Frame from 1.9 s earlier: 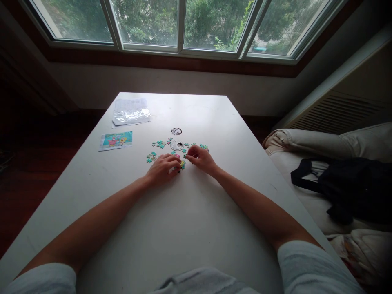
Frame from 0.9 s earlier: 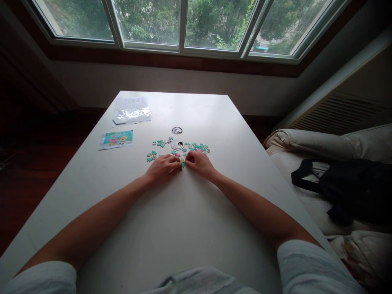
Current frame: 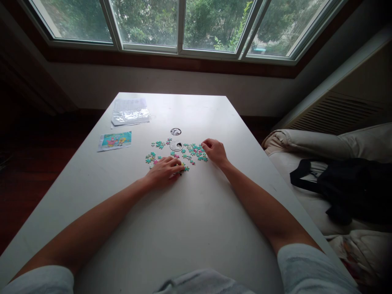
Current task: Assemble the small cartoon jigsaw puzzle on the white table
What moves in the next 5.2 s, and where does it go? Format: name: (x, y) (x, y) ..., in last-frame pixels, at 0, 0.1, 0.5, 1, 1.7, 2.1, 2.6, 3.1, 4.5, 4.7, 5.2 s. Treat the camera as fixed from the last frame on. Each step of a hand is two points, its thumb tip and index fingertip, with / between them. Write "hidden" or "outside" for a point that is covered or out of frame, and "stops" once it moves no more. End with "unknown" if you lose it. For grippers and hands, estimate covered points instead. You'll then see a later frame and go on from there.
left hand: (179, 174)/(185, 170) (179, 175)/(186, 171) (179, 175)/(186, 171) (179, 175)/(186, 172) (181, 178)/(187, 173) (181, 175)/(187, 169) (160, 152)/(162, 144) (170, 156)/(168, 142) (166, 151)/(172, 147) (159, 153)/(168, 146) (168, 150)/(171, 144)
right hand: (203, 145)/(202, 147) (204, 144)/(203, 147) (202, 145)/(201, 148) (198, 149)/(197, 151) (208, 142)/(207, 145) (208, 143)/(206, 143) (192, 155)/(192, 143) (185, 158)/(186, 143) (188, 156)/(186, 146) stops

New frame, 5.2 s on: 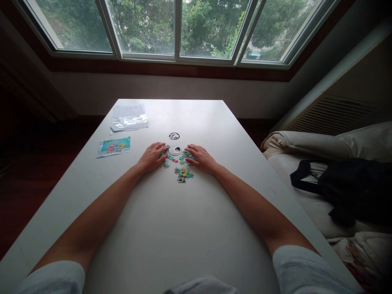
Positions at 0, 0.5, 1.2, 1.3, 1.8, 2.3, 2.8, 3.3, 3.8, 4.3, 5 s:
small colorful puzzle piece: hidden hidden hidden hidden hidden hidden hidden (168, 154) (176, 158) (177, 157) (177, 169)
left hand: (166, 155)/(169, 149) (164, 151)/(169, 148) (167, 155)/(171, 153) (168, 154)/(170, 152) (169, 157)/(169, 155) (167, 152)/(170, 151) (168, 154)/(169, 154) (167, 154)/(168, 154) (174, 161)/(174, 163) (175, 158)/(177, 158) (177, 170)/(176, 170)

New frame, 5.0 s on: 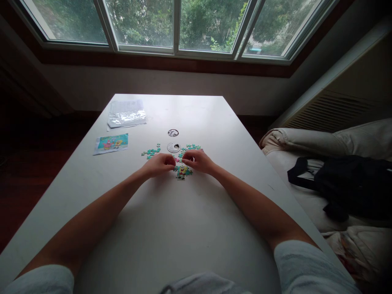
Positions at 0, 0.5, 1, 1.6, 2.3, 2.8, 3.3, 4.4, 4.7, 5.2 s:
small colorful puzzle piece: hidden hidden hidden hidden hidden hidden (147, 158) (170, 169) stops
left hand: (175, 167)/(175, 167) (176, 169)/(174, 169) (176, 170)/(174, 170) (177, 170)/(174, 170) (156, 157)/(155, 156) (155, 161)/(152, 162) (146, 161)/(144, 161) (170, 173)/(169, 173) stops
right hand: (183, 161)/(185, 163) (183, 165)/(185, 166) (183, 169)/(184, 168) (183, 169)/(184, 168) (184, 163)/(185, 165) (185, 161)/(186, 163) stops

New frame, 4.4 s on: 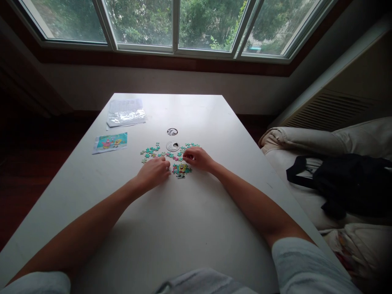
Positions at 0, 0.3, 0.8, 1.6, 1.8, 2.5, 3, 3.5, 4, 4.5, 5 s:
small colorful puzzle piece: (169, 167) (171, 168) (172, 168) (179, 169) (179, 169) (177, 171) (177, 171) hidden hidden hidden hidden
left hand: (169, 171)/(168, 171) (168, 173)/(167, 173) (168, 171)/(167, 172) (178, 173)/(178, 177) (179, 173)/(179, 177) (176, 175)/(180, 173) (176, 175)/(178, 174) (177, 174)/(175, 175) (176, 182)/(175, 181) (180, 192)/(172, 188) (182, 192)/(179, 180)
right hand: (184, 159)/(185, 160) (184, 158)/(185, 160) (184, 159)/(185, 160) (184, 159)/(185, 161) (184, 160)/(185, 161) (183, 166)/(184, 164) (183, 166)/(184, 164) (183, 166)/(184, 164) (184, 163)/(185, 163) (192, 151)/(192, 152) (193, 161)/(190, 161)

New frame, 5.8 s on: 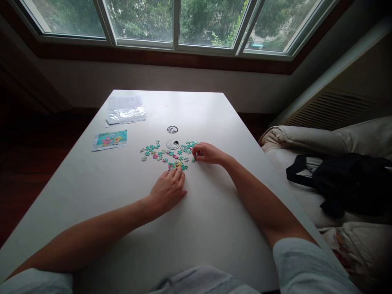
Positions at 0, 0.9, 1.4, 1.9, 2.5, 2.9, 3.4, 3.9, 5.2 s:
partly assembled cartoon puzzle section: (178, 167) (181, 167) (186, 168) (189, 170) (189, 170) (188, 173) (187, 173) (186, 170) (189, 172)
small teal puzzle piece: (194, 160) (187, 157) (187, 158) (181, 160) (181, 161) (179, 166) hidden hidden hidden
left hand: (185, 190)/(185, 173) (185, 188)/(185, 172) (187, 191)/(188, 173) (189, 190)/(191, 175) (188, 190)/(191, 175) (188, 193)/(188, 183) (186, 191)/(188, 181) (185, 188)/(188, 176) (190, 191)/(191, 180)
right hand: (197, 158)/(194, 158) (188, 159)/(187, 157) (189, 158)/(188, 158) (185, 159)/(182, 159) (183, 160)/(181, 160) (181, 165)/(180, 166) (194, 150)/(192, 151) (194, 159)/(190, 160) (191, 154)/(189, 155)

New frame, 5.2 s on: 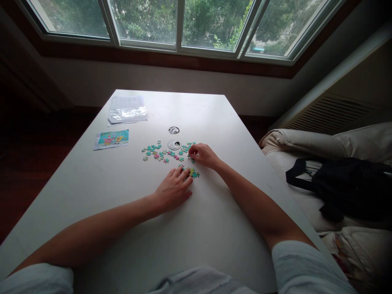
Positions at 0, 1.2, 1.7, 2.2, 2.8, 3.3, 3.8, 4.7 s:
small teal puzzle piece: (189, 157) (182, 161) (180, 162) (180, 160) (179, 160) (182, 158) (183, 162) hidden
left hand: (191, 192)/(192, 180) (190, 191)/(190, 181) (190, 191)/(190, 182) (190, 190)/(190, 182) (190, 190)/(190, 183) (189, 189)/(190, 181) (187, 187)/(187, 183) (187, 185)/(185, 181)
right hand: (192, 155)/(191, 156) (184, 161)/(182, 162) (182, 160)/(181, 161) (183, 160)/(179, 159) (181, 160)/(178, 161) (185, 157)/(181, 157) (185, 161)/(182, 162) (200, 146)/(197, 147)

